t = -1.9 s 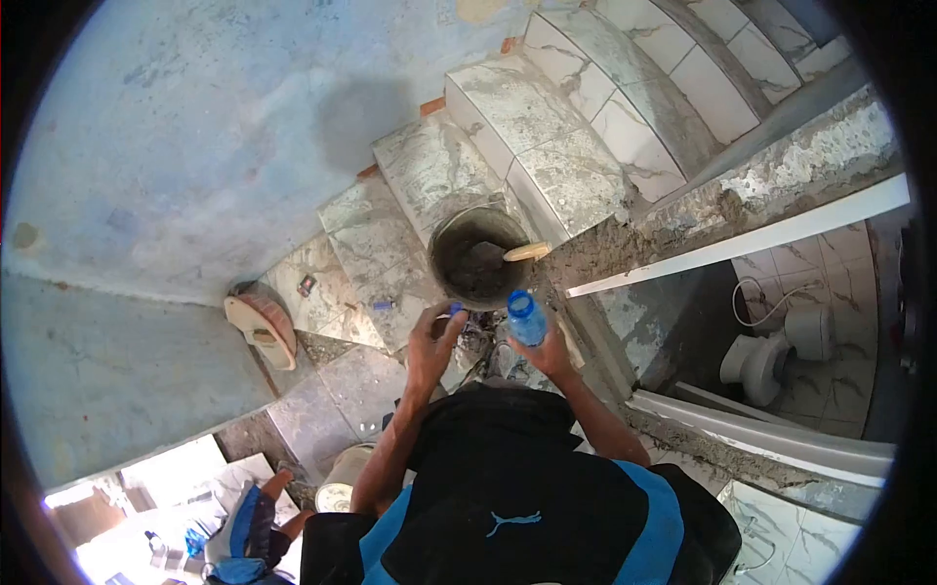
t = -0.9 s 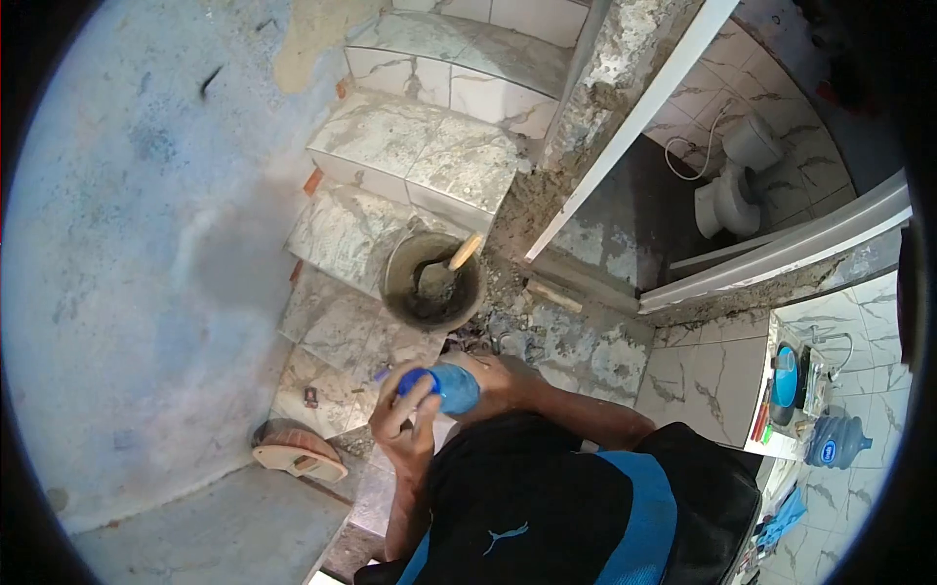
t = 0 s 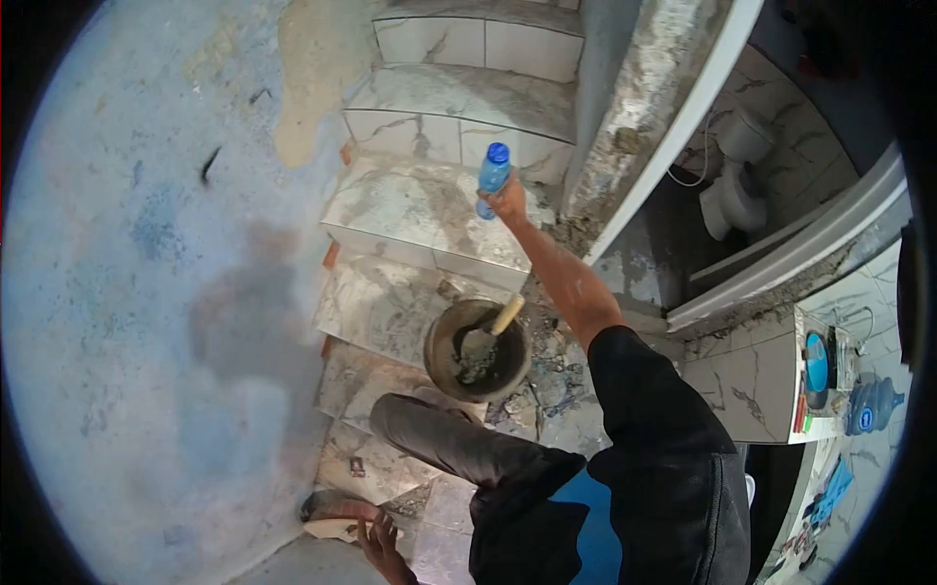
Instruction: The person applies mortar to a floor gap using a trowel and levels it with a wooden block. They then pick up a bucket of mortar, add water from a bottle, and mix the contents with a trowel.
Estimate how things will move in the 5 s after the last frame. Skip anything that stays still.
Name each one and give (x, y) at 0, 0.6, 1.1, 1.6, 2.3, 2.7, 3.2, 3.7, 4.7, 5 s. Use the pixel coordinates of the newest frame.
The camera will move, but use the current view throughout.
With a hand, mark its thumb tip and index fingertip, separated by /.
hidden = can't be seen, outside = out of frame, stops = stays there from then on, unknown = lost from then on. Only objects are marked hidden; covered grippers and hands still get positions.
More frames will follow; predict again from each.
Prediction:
mortar bucket: (477, 351) (472, 338) (475, 342) (404, 257) (285, 204) (346, 214) (383, 223) (386, 222) (463, 225) (474, 167)
wooden-handled trowel: (490, 335) (490, 335) (486, 335) (420, 333) (352, 264) (351, 303) (440, 287) (471, 287) (481, 295) (465, 263)
left hand: (378, 527)/(360, 515) (443, 339)/(430, 324) (438, 349)/(436, 344) (356, 286)/(359, 275) (232, 246)/(258, 215) (280, 247)/(308, 210) (304, 253)/(328, 220) (304, 270)/(327, 229) (352, 247)/(375, 220) (372, 184)/(395, 170)
right hand: (478, 192)/(499, 172) (504, 245)/(512, 234) (497, 344)/(502, 335) (421, 366)/(428, 363) (347, 297)/(360, 301) (339, 346)/(353, 345) (428, 356)/(458, 348) (443, 334)/(459, 339) (472, 342)/(484, 342) (452, 317)/(472, 299)

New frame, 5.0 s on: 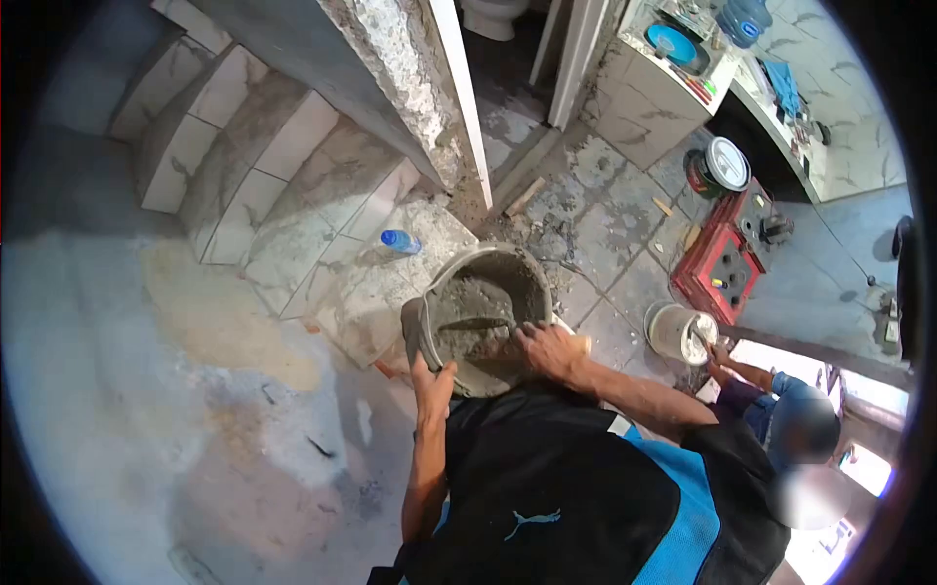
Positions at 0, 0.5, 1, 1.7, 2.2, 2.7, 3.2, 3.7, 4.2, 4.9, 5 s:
mortar bucket: (485, 320) (412, 300) (404, 255) (334, 249) (303, 247) (409, 272) (427, 282) (358, 272) (349, 260) (396, 269) (393, 263)
wooden-handled trowel: (501, 325) (431, 335) (427, 294) (501, 228) (418, 133) (444, 272) (426, 310) (514, 264) (428, 244) (392, 294) (396, 289)
left hand: (450, 364)/(436, 344) (364, 335)/(357, 299) (338, 297)/(338, 267) (285, 280)/(279, 257) (264, 287)/(261, 265) (347, 294)/(341, 268) (367, 306)/(366, 271) (310, 292)/(308, 265) (301, 275)/(301, 255) (335, 273)/(342, 245) (335, 269)/(336, 242)
right hand: (529, 347)/(523, 331) (437, 342)/(454, 345) (430, 327)/(456, 330) (450, 222)/(455, 234) (349, 151)/(365, 161) (438, 297)/(446, 302) (419, 341)/(436, 356) (461, 256)/(462, 264) (389, 272)/(401, 287) (381, 321)/(400, 331) (384, 318)/(403, 325)

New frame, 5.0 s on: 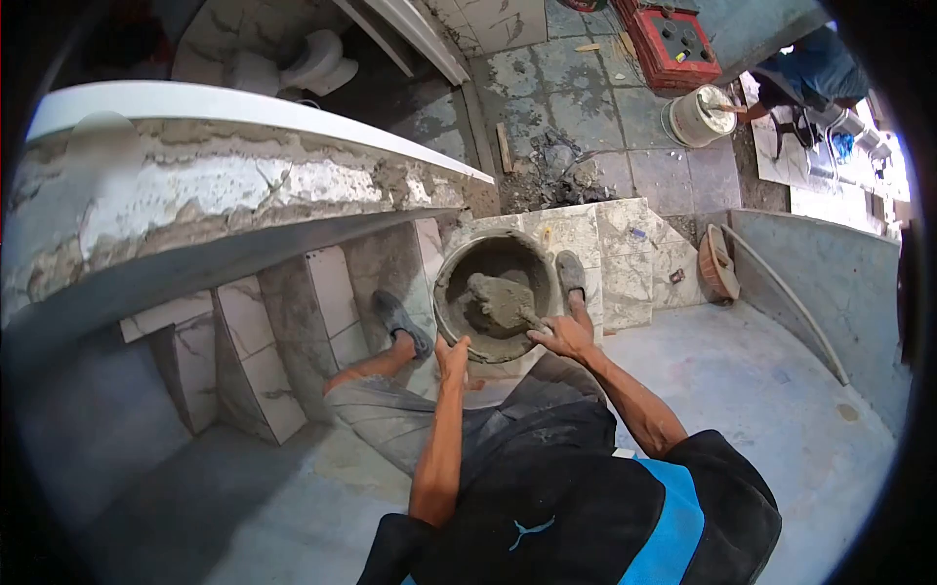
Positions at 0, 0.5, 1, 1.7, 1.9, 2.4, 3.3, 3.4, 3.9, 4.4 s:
mortar bucket: (495, 295) (457, 316) (464, 311) (499, 294) (484, 286) (450, 325) (509, 301) (505, 298) (462, 304) (446, 335)
wooden-handled trowel: (518, 310) (550, 229) (521, 281) (524, 307) (523, 293) (487, 216) (524, 307) (526, 308) (555, 244) (451, 224)
left hand: (466, 339)/(445, 323) (439, 356)/(413, 341) (441, 355)/(419, 347) (463, 334)/(452, 316) (455, 331)/(439, 317) (432, 360)/(411, 344) (476, 338)/(461, 316) (471, 337)/(457, 316) (435, 343)/(419, 331) (421, 364)/(407, 347)
right hand: (532, 335)/(545, 325) (518, 252)/(525, 259) (518, 317)/(533, 316) (537, 330)/(555, 325) (535, 318)/(547, 319) (465, 249)/(474, 250) (539, 317)/(550, 318) (538, 326)/(557, 328) (549, 280)/(558, 293) (436, 254)/(447, 259)

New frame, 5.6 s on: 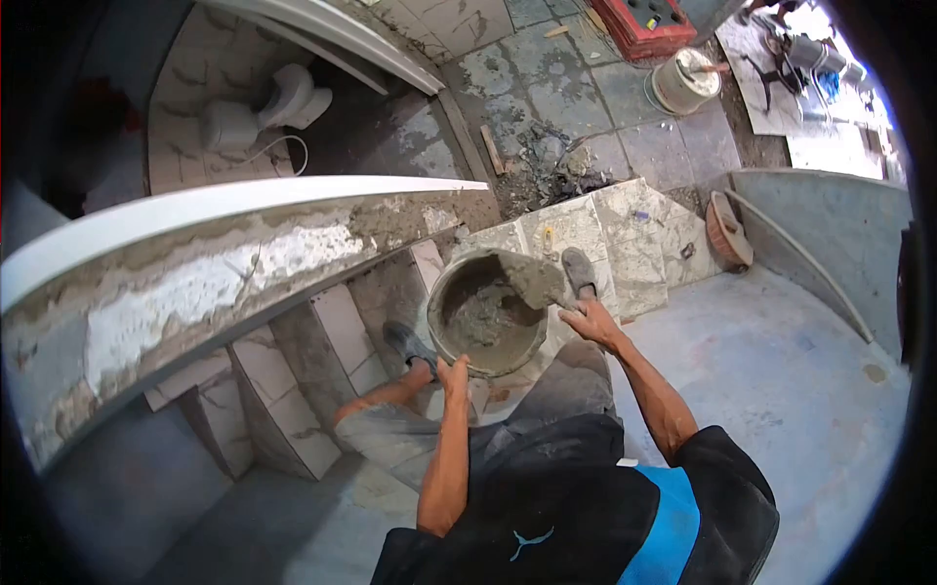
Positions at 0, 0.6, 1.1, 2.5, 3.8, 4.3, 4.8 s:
mortar bucket: (486, 313) (460, 351) (507, 320) (455, 354) (507, 313) (468, 345) (467, 331)
wooden-handled trowel: (546, 290) (448, 241) (538, 296) (466, 239) (540, 331) (508, 268) (502, 300)
left hand: (466, 359)/(448, 349) (442, 386)/(427, 373) (480, 357)/(464, 338) (441, 395)/(425, 382) (483, 364)/(463, 348) (455, 387)/(427, 385) (451, 373)/(427, 370)
right hand: (562, 316)/(570, 316) (442, 274)/(453, 273) (538, 314)/(547, 311) (457, 272)/(468, 273) (569, 357)/(582, 361) (477, 327)/(486, 324) (511, 357)/(521, 334)

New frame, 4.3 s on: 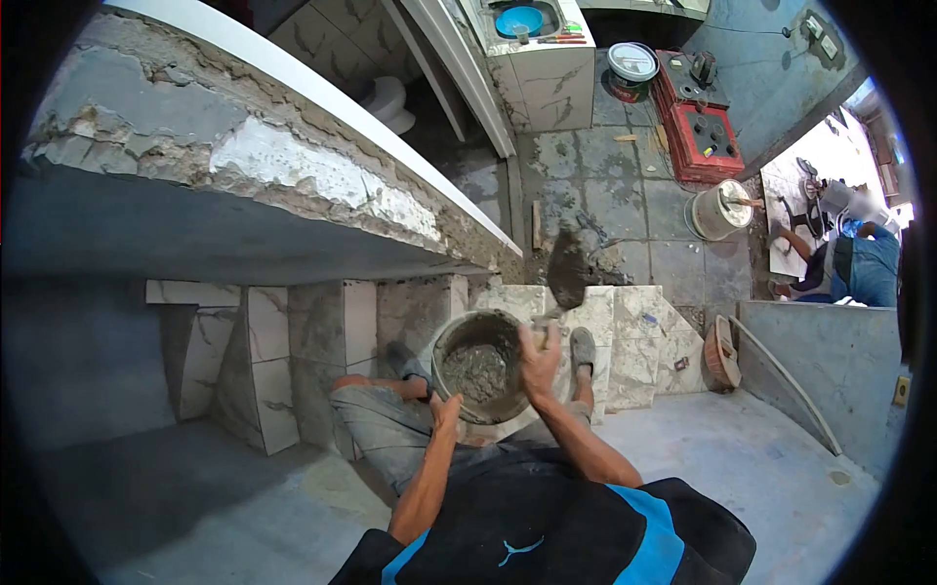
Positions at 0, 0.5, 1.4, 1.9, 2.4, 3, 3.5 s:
mortar bucket: (482, 367) (483, 357) (514, 341) (476, 369) (480, 359) (532, 347) (515, 337)
wooden-handled trowel: (562, 288) (549, 313) (534, 362) (544, 279) (544, 317) (544, 374) (538, 364)
left hand: (459, 399)/(429, 393) (456, 389)/(431, 381) (480, 382)/(469, 366) (451, 398)/(424, 389) (453, 397)/(425, 387) (500, 380)/(478, 349) (478, 381)/(459, 364)
right hand: (523, 328)/(528, 331) (541, 363)/(554, 347) (553, 389)/(566, 388) (497, 328)/(507, 326) (539, 364)/(550, 349) (549, 386)/(557, 378) (559, 396)/(570, 393)

